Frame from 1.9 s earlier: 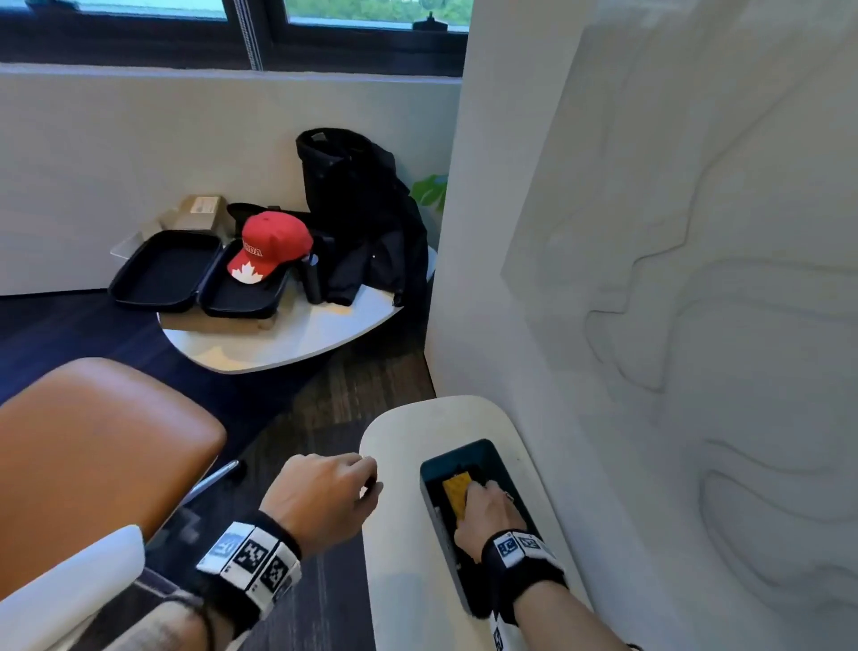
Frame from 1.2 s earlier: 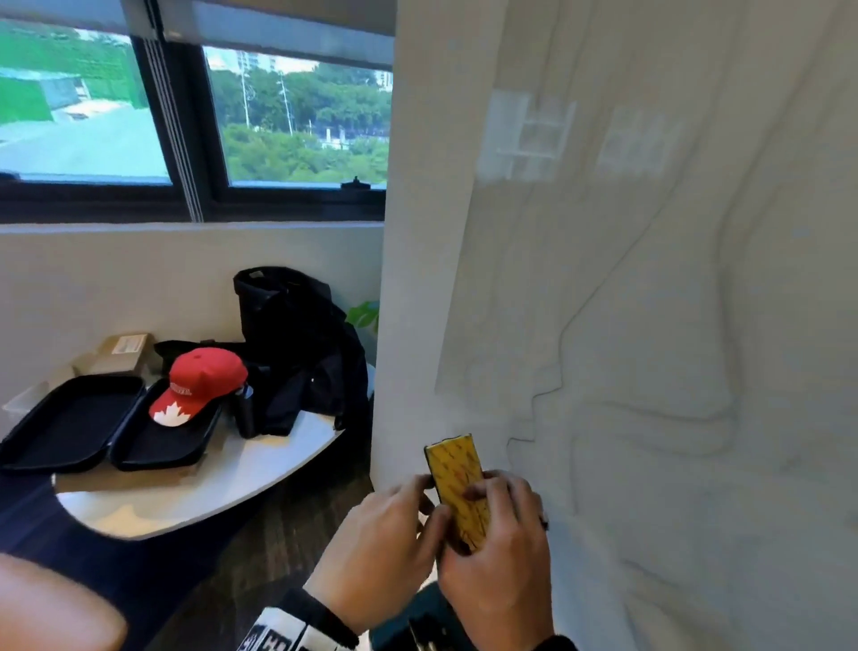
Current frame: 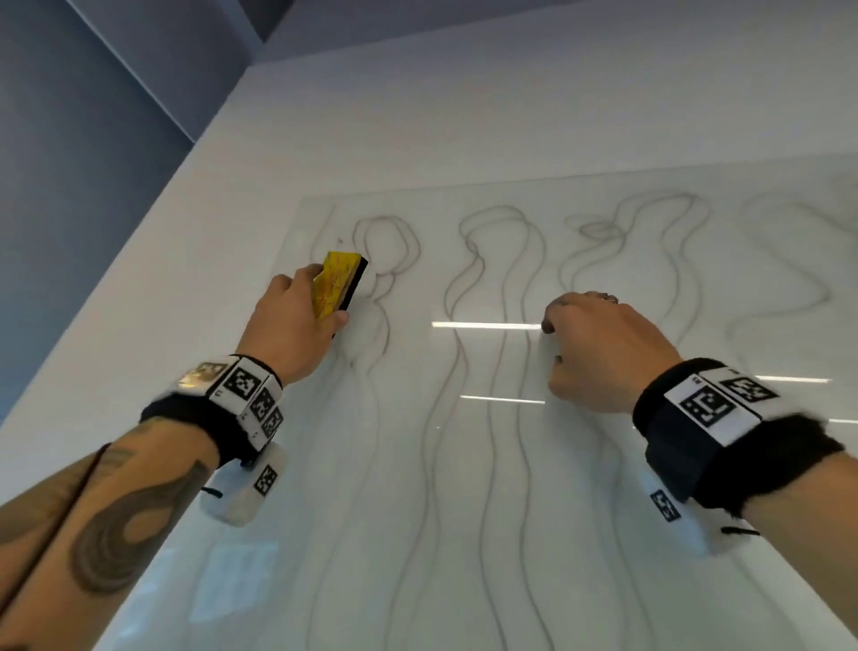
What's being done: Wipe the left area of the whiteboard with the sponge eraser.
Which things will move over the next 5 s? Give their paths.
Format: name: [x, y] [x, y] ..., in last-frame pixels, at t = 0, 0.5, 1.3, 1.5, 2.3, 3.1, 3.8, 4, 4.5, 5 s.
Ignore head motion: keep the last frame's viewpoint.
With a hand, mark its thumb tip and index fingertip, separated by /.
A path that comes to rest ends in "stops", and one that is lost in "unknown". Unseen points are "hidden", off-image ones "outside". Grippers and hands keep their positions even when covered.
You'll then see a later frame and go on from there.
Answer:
yellow sponge eraser: [337, 287] [306, 218] [308, 231] [386, 253] [295, 253] [448, 245] [540, 230] [444, 211] [456, 213] [446, 245]
left hand: [345, 311]/[316, 266] [312, 229]/[295, 226] [308, 241]/[299, 216] [379, 264]/[376, 235] [302, 264]/[283, 242] [457, 263]/[438, 239] [536, 248]/[530, 218] [448, 224]/[423, 212] [455, 227]/[437, 209] [451, 260]/[435, 230]
right hand: [570, 361]/[555, 341] [563, 367]/[552, 357] [556, 363]/[549, 366] [553, 359]/[552, 362] [557, 377]/[534, 357] [544, 367]/[550, 368] [677, 288]/[651, 295] [717, 302]/[699, 316] [705, 310]/[696, 321] [661, 300]/[643, 291]

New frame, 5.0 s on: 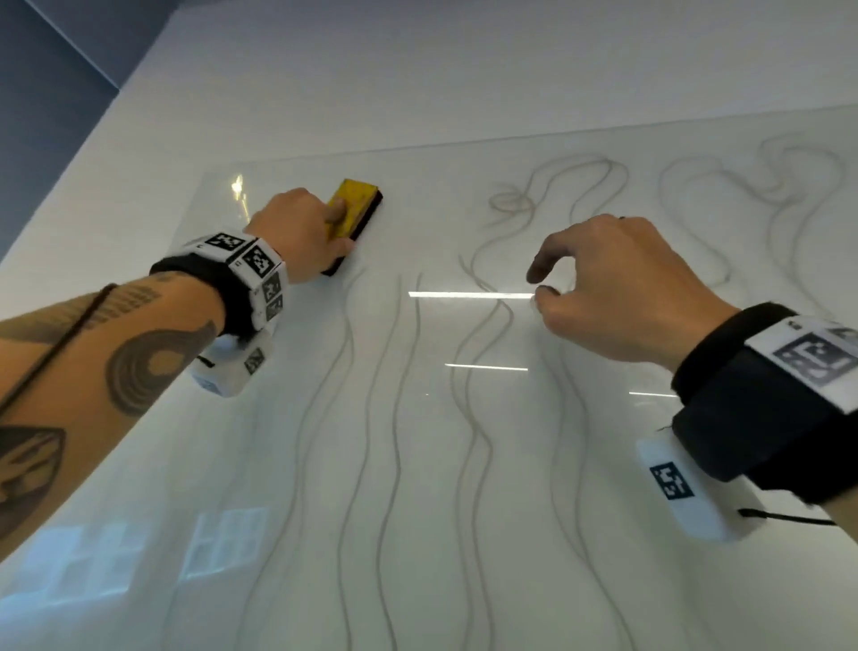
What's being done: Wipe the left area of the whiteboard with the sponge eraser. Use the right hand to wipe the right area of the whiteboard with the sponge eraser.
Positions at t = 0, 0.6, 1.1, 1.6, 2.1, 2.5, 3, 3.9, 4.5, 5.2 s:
yellow sponge eraser: [349, 221] [321, 239] [164, 292] [220, 266] [492, 281] [468, 279] [528, 226] [566, 163] [573, 220] [632, 262]
left hand: [351, 238]/[338, 204] [329, 264]/[311, 230] [169, 312]/[139, 298] [231, 281]/[206, 258] [499, 314]/[497, 270] [448, 311]/[416, 235] [360, 262]/[381, 243] [351, 265]/[386, 241] [353, 268]/[386, 235] [363, 300]/[387, 281]
right hand: [542, 288]/[528, 276] [544, 280]/[537, 287] [440, 289]/[436, 299] [431, 252]/[429, 264] [522, 257]/[506, 258] [499, 299]/[485, 277] [553, 252]/[529, 214] [581, 192]/[566, 156] [589, 258]/[572, 225] [650, 301]/[632, 257]

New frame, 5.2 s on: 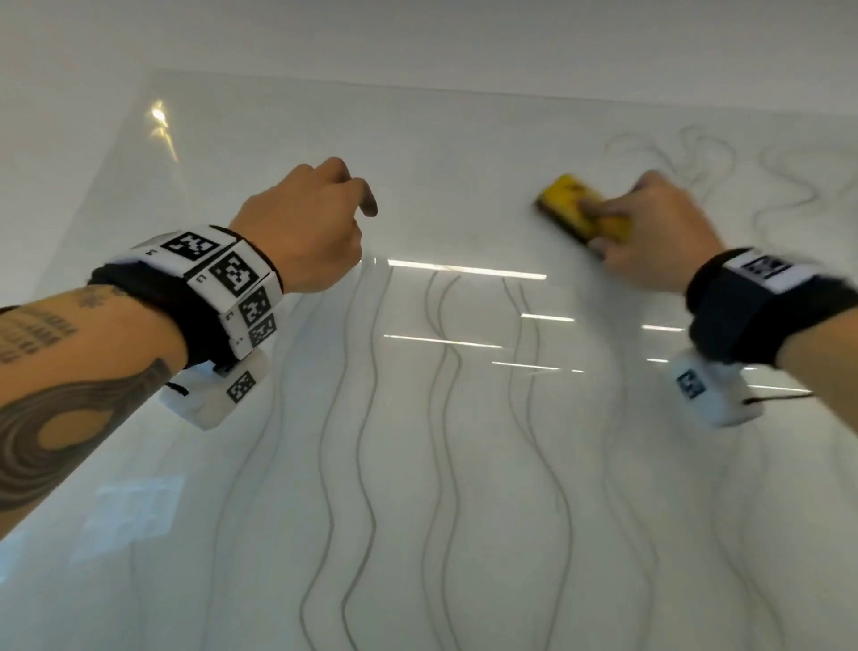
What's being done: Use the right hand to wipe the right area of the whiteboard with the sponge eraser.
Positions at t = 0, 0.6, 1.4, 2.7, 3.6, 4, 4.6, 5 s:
yellow sponge eraser: [582, 213] [754, 183] [597, 152] [601, 257] [761, 237] outside [805, 201] outside
left hand: [348, 220]/[369, 207] [489, 221]/[502, 206] [539, 220]/[553, 200] [542, 213]/[562, 186] [551, 238]/[559, 217] [557, 250]/[557, 220] [698, 238]/[702, 215] [694, 239]/[692, 217]
right hand: [593, 247]/[581, 210] [750, 207]/[770, 178] [611, 173]/[605, 144] [632, 263]/[588, 236] [781, 270]/[762, 230] [854, 249]/[850, 220] [815, 226]/[815, 204] [847, 175]/outside

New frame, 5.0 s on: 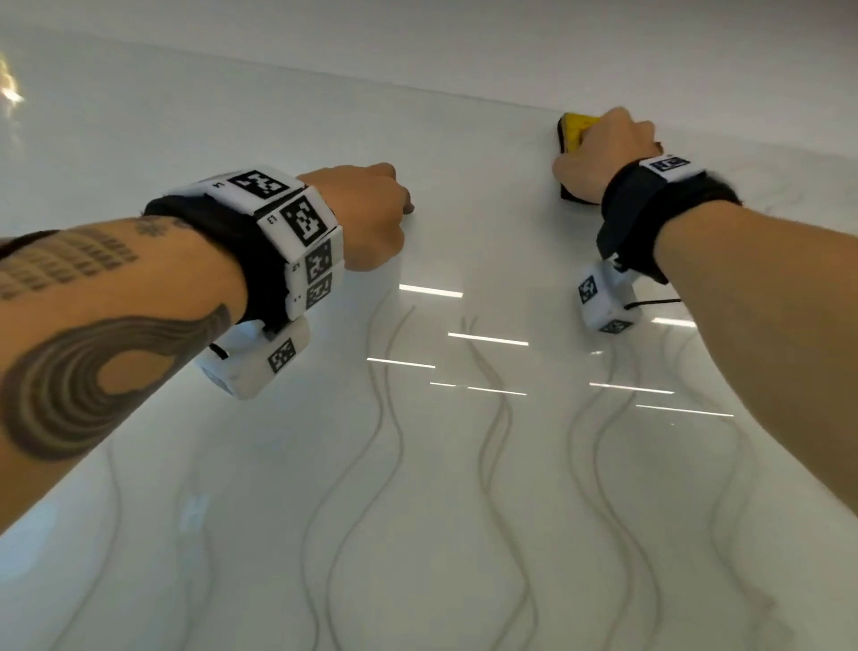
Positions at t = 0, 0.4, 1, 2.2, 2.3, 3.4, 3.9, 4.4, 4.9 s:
yellow sponge eraser: [579, 145] [598, 150] [745, 180] [779, 242] [669, 249] [826, 261] outside [811, 165] [816, 179]
left hand: [380, 214]/[406, 197] [372, 220]/[408, 200] [373, 217]/[398, 201] [489, 229]/[507, 216] [496, 226]/[503, 215] [667, 249]/[658, 227] [647, 275]/[650, 237] stops
right hand: [561, 163]/[597, 142] [589, 165]/[633, 145] [730, 200]/[779, 182] [771, 262]/[792, 254] [673, 276]/[680, 248] [827, 291]/[817, 264] [850, 227]/outside [805, 191]/[828, 167] [811, 203]/[842, 180]

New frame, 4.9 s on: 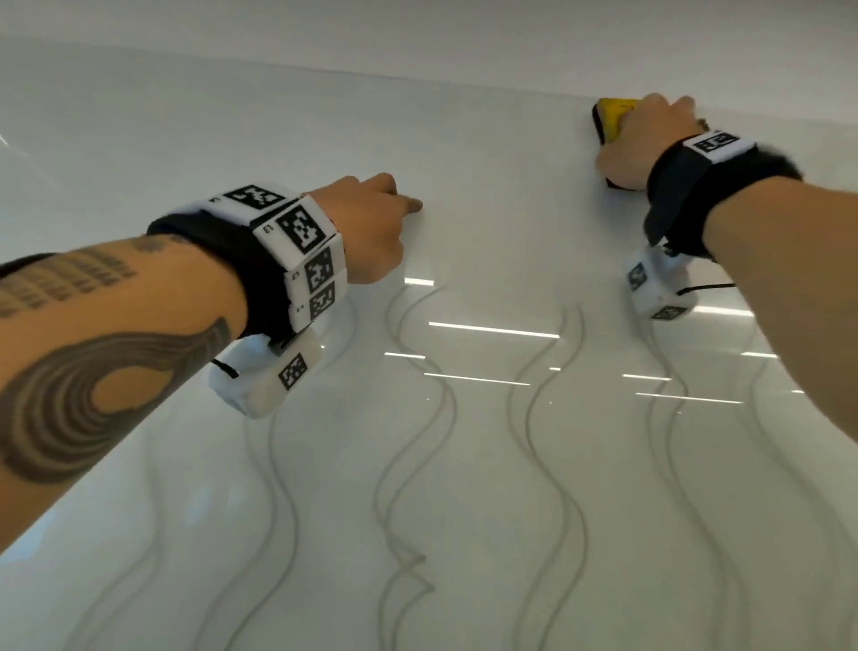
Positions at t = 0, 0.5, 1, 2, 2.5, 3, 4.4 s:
yellow sponge eraser: [617, 130] [598, 212] [394, 255] [570, 267] [651, 282] [645, 195] outside
left hand: [379, 231]/[417, 193] [381, 210]/[400, 178] [353, 178]/[359, 155] [444, 222]/[455, 186] [554, 244]/[564, 205] [562, 257]/[567, 206] [606, 237]/[584, 195]
right hand: [609, 156]/[649, 130] [600, 241]/[614, 217] [411, 299]/[414, 273] [566, 304]/[573, 260] [659, 314]/[656, 267] [660, 222]/[656, 199] [844, 268]/[830, 241]

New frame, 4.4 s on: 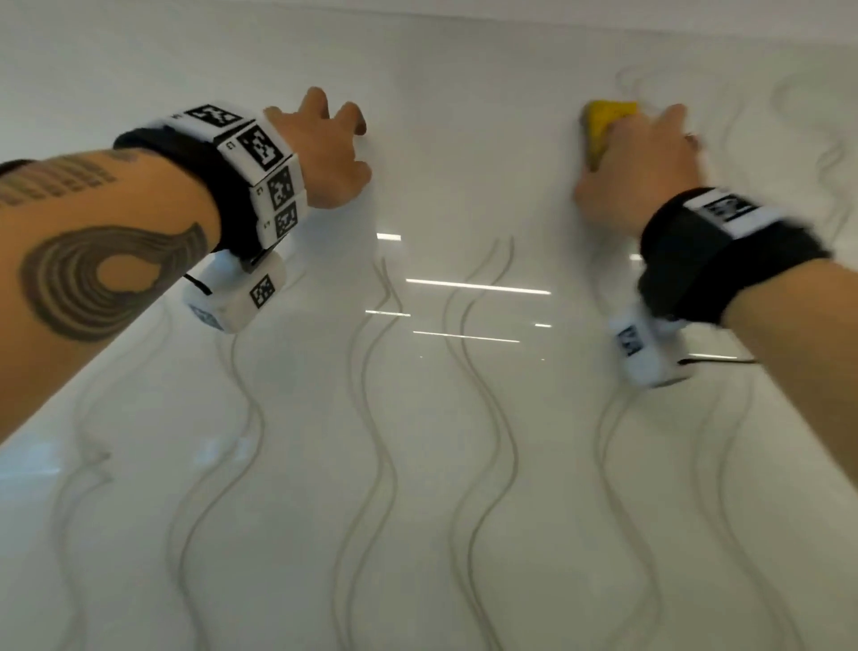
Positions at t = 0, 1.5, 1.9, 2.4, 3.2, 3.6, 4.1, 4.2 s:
yellow sponge eraser: [609, 137] [712, 212] [664, 191] [667, 111] [645, 95] outside outside [848, 116]
left hand: [361, 162]/[349, 119] [477, 168]/[473, 121] [529, 178]/[525, 137] [531, 172]/[525, 137] [532, 175]/[524, 140] [540, 180]/[527, 146] [652, 206]/[665, 166] [658, 202]/[665, 165]
right hand: [582, 186]/[594, 161] [699, 241]/[716, 208] [670, 220]/[672, 179] [672, 136]/[690, 113] [658, 133]/[661, 97] [840, 115]/outside outside [840, 156]/[856, 132]

